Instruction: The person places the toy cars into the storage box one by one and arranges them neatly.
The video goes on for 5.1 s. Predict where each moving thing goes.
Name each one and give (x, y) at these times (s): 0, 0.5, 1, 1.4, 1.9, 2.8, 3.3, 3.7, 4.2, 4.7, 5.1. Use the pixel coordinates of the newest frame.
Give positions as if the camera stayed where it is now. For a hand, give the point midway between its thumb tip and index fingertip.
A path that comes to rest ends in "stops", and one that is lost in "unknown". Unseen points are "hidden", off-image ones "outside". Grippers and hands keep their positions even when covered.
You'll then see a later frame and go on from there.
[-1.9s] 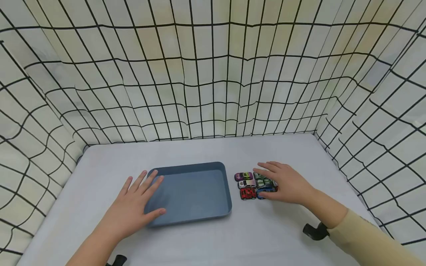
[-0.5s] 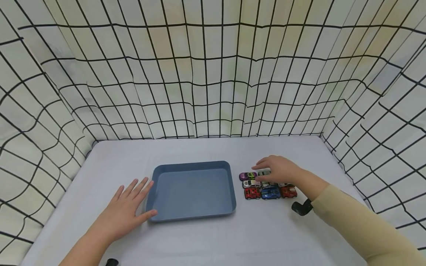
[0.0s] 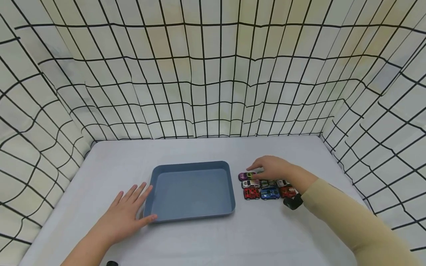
purple and yellow toy car: (247, 177) (246, 176) (246, 176) (246, 173) (246, 172) (222, 175) (196, 184) (182, 196) (176, 202) (168, 207) (168, 207)
right hand: (241, 175) (238, 175) (239, 176) (239, 171) (238, 172) (215, 175) (189, 184) (175, 194) (168, 200) (162, 205) (160, 206)

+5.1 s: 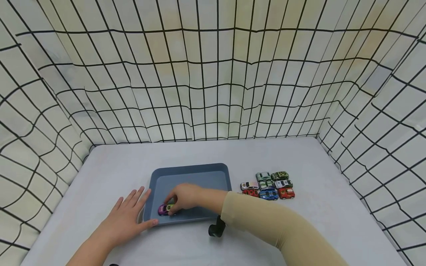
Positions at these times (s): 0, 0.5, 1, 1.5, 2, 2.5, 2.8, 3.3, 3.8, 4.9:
white and pink toy car: (249, 185) (249, 185) (249, 185) (249, 185) (249, 185) (249, 185) (249, 185) (248, 185) (248, 185) (245, 175)
right hand: (159, 208) (160, 204) (175, 193) (208, 181) (237, 174) (242, 179) (242, 183) (241, 183) (240, 183) (237, 175)

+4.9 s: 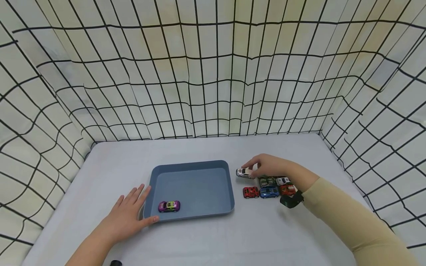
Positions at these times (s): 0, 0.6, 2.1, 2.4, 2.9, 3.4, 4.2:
white and pink toy car: (245, 173) (222, 176) (171, 192) stops
right hand: (237, 172) (214, 176) (162, 190) (162, 191) (162, 188) (168, 180) (221, 172)

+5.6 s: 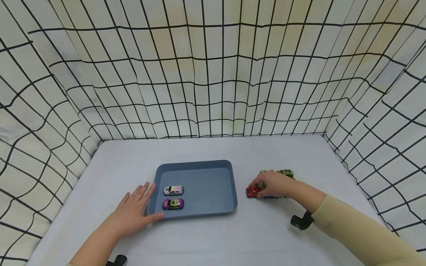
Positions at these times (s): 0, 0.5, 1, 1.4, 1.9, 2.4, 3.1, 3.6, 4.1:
red and black toy car: (254, 191) (253, 189) (252, 181) (243, 176) (219, 173) (197, 175) (184, 177) (178, 178) (175, 178)
right hand: (245, 192) (245, 189) (243, 181) (234, 175) (211, 172) (189, 174) (174, 177) (169, 178) (165, 177)

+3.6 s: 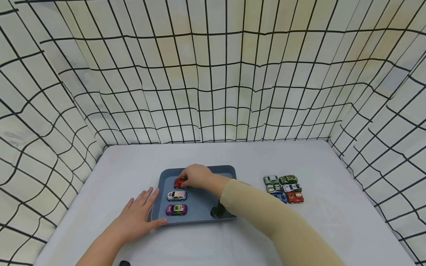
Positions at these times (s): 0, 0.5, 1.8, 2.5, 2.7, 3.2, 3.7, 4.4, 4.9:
right hand: (172, 182) (169, 182) (210, 167) (254, 173) (258, 173) (260, 174) (261, 178) (259, 177) (255, 172)

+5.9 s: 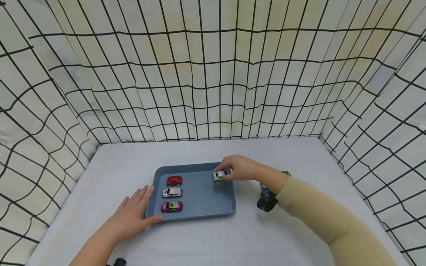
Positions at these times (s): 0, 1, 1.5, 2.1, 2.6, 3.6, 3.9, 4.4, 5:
mint green toy car: (220, 176) (195, 201) (195, 204) stops
right hand: (210, 175) (185, 200) (184, 203) (184, 202) (188, 197) (247, 179) (258, 178) (259, 183) (258, 185)

